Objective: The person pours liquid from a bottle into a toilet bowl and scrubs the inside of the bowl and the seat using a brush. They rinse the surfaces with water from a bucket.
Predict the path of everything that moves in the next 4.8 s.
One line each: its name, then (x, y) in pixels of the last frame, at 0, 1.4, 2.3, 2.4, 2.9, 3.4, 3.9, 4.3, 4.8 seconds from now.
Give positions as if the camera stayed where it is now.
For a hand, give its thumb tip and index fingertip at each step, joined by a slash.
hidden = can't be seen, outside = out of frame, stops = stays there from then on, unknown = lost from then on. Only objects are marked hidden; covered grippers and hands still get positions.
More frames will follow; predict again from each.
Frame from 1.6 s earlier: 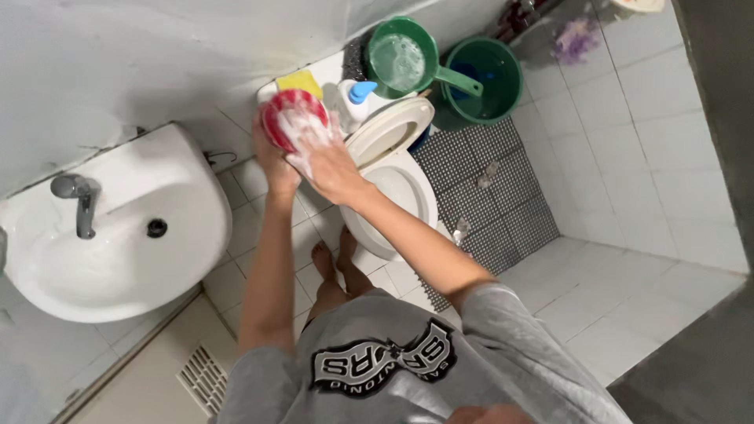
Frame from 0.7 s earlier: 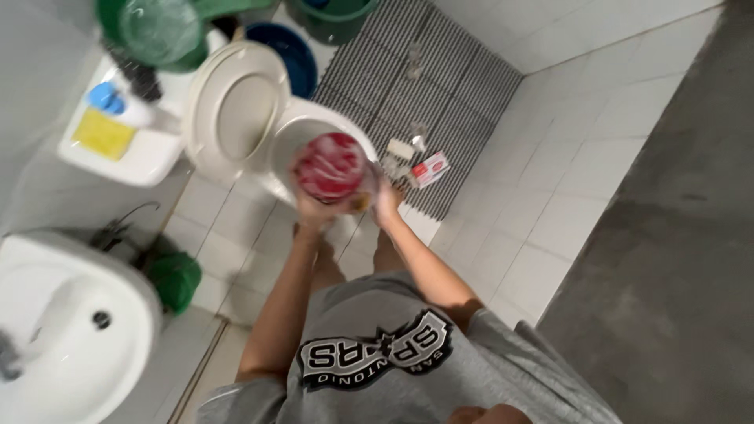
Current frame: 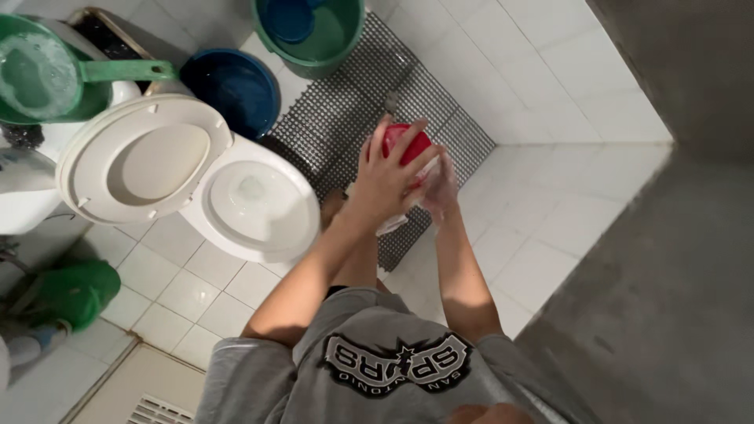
clear jar with red lid: (410, 151) (303, 84) (304, 93) (304, 90) (308, 78) (304, 122) (301, 175) (231, 301) (164, 371)
blue plastic water dipper: (289, 18) (289, 18) (288, 22) (293, 18) (275, 20) (274, 65) (247, 167) (98, 283) outside
left hand: (423, 190)/(439, 148) (321, 83)/(291, 84) (321, 94)/(292, 89) (323, 93)/(294, 87) (319, 72)/(297, 64) (323, 90)/(299, 91) (309, 169)/(276, 184) (260, 283)/(214, 300) (195, 349)/(136, 374)
right hand: (441, 152)/(416, 140) outside (305, 32)/(314, 38) (310, 30)/(320, 35) (294, 34)/(298, 27) (297, 68)/(310, 85) (271, 162)/(300, 159) (97, 272)/(122, 262) unknown

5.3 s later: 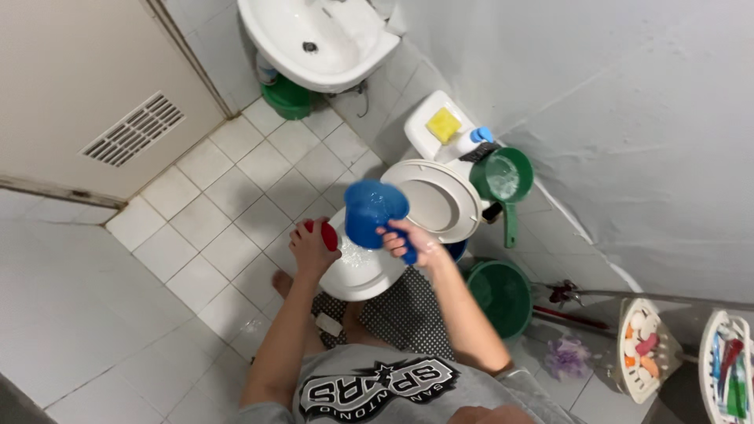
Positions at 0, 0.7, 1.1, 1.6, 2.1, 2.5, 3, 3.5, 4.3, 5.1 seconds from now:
clear jar with red lid: (323, 237) (254, 203) (229, 213) (223, 234) (216, 236) (201, 248) (241, 251) (348, 273) (445, 298) (363, 231)
blue plastic water dipper: (376, 213) outside (362, 76) (329, 257) outside (227, 163) (284, 155) (439, 324) (482, 304) (440, 281)
left hand: (337, 254)/(324, 218) (257, 221)/(249, 183) (227, 233)/(221, 194) (220, 251)/(216, 214) (217, 255)/(205, 217) (200, 262)/(187, 227) (243, 260)/(234, 229) (358, 291)/(372, 260) (457, 311)/(469, 290) (380, 241)/(378, 211)
right hand: (392, 220)/(383, 230) outside (375, 93)/(352, 104) (323, 243)/(321, 244) outside (218, 168)/(208, 174) (250, 153)/(251, 157) (425, 328)/(419, 325) (476, 307)/(474, 315) (445, 303)/(432, 318)

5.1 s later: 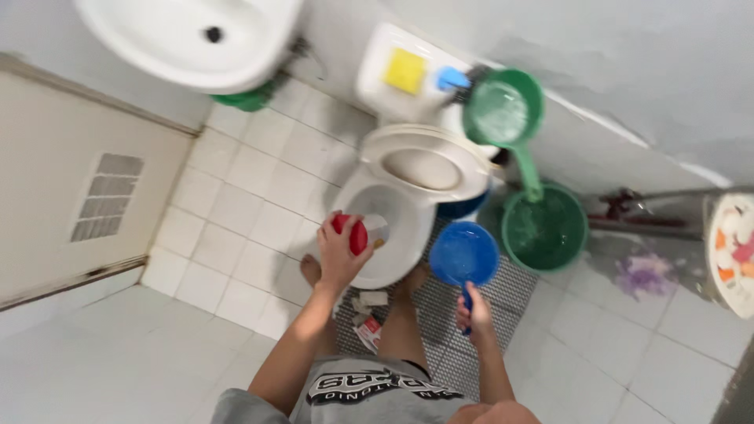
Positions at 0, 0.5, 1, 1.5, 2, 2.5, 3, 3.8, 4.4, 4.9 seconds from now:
clear jar with red lid: (358, 233) (171, 238) (113, 258) (110, 196) outside outside outside stops
blue plastic water dipper: (463, 256) (251, 26) (250, 120) (147, 74) (218, 57) (182, 8) outside (263, 19) outside outside
left hand: (374, 249)/(359, 217) (177, 250)/(138, 227) (103, 267)/(62, 246) (92, 210)/(39, 180) outside outside outside (269, 33)/(274, 8) outside (263, 5)/outside
right hand: (475, 281)/(465, 302) (263, 47)/(271, 74) (262, 136)/(264, 153) (178, 97)/(187, 119) (233, 90)/(239, 114) (194, 47)/(203, 73) (85, 37)/(103, 65) (232, 54)/(258, 76) outside (211, 45)/(205, 63)

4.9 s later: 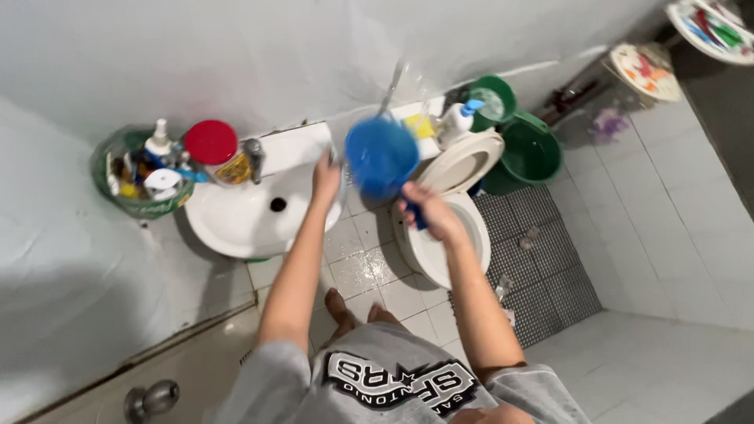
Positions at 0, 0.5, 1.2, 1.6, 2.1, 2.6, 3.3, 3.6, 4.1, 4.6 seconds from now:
blue plastic water dipper: (381, 155) (367, 259) (376, 134) (403, 268) (483, 286) (536, 202) (526, 162) (540, 139) (563, 179) outside
left hand: (341, 159)/(328, 145) (329, 250)/(325, 237) (323, 253)/(320, 236) (340, 252)/(341, 235) (416, 224)/(419, 211) (496, 146)/(497, 129) (481, 144)/(480, 140) (482, 144)/(480, 141) (494, 150)/(496, 130) (418, 251)/(429, 226)
right hand: (407, 184)/(402, 197) (382, 256)/(383, 270) (401, 139)/(398, 159) (419, 273)/(412, 289) (481, 293)/(471, 297) (532, 211)/(527, 215) (519, 169)/(521, 171) (539, 155)/(533, 162) (585, 196)/(583, 211) outside

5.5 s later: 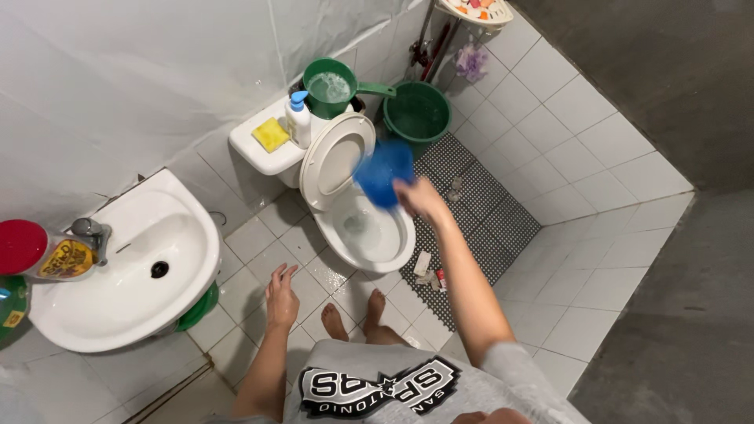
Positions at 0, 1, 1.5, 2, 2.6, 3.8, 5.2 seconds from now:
blue plastic water dipper: (384, 174) (374, 184) (384, 211) (300, 221) (285, 217) (408, 112) (408, 112)
white pump bottle with blue top: (298, 120) (298, 120) (298, 120) (298, 120) (298, 120) (298, 120) (90, 190)
left hand: (287, 291)/(295, 267) (305, 178)/(291, 164) (295, 163)/(276, 147) (231, 210)/(237, 209) (243, 244)/(211, 242) (330, 113)/(295, 120) (96, 207)/(67, 183)
right hand: (395, 182)/(403, 201) (365, 215)/(378, 214) (394, 222)/(394, 238) (312, 267)/(299, 239) (283, 250)/(284, 227) (416, 98)/(416, 95) (171, 213)/(165, 216)

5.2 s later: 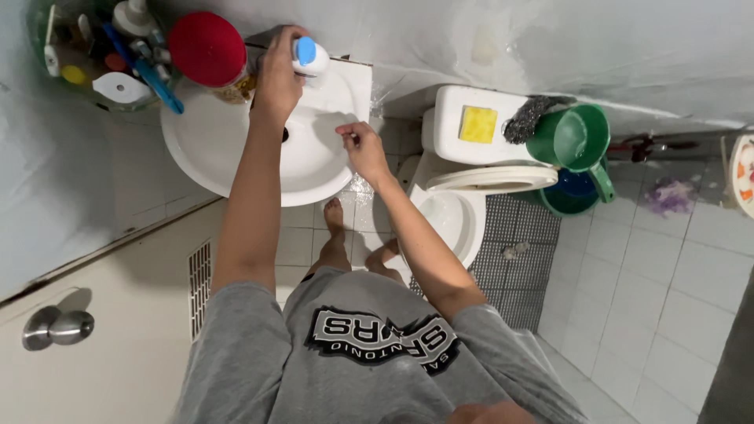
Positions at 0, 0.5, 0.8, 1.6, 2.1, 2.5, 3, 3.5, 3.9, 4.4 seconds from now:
clear plastic wrapper: (463, 281) (463, 281) (463, 281) (463, 281) (463, 281) (463, 281) (463, 281) (463, 281) (468, 277) (505, 295)
crumpled whitish wrapper scraps: (516, 251) (516, 251) (516, 251) (516, 251) (516, 251) (516, 251) (516, 251) (516, 251) (522, 249) (500, 291)
left hand: (299, 79)/(301, 38) (352, 136)/(326, 96) (357, 84)/(287, 72) (330, 74)/(275, 64) (456, 240)/(463, 217) (489, 318)/(505, 304) (489, 330)/(496, 325) (482, 283)/(491, 273) (504, 251)/(520, 255) (501, 287)/(499, 288)
right hand: (347, 136)/(339, 131) (370, 177)/(363, 170) (407, 190)/(401, 181) (396, 218)/(389, 210) (423, 263)/(421, 257) (455, 334)/(453, 328) (490, 337)/(489, 333) (470, 295)/(481, 290) (459, 284)/(466, 276) (501, 293)/(508, 291)

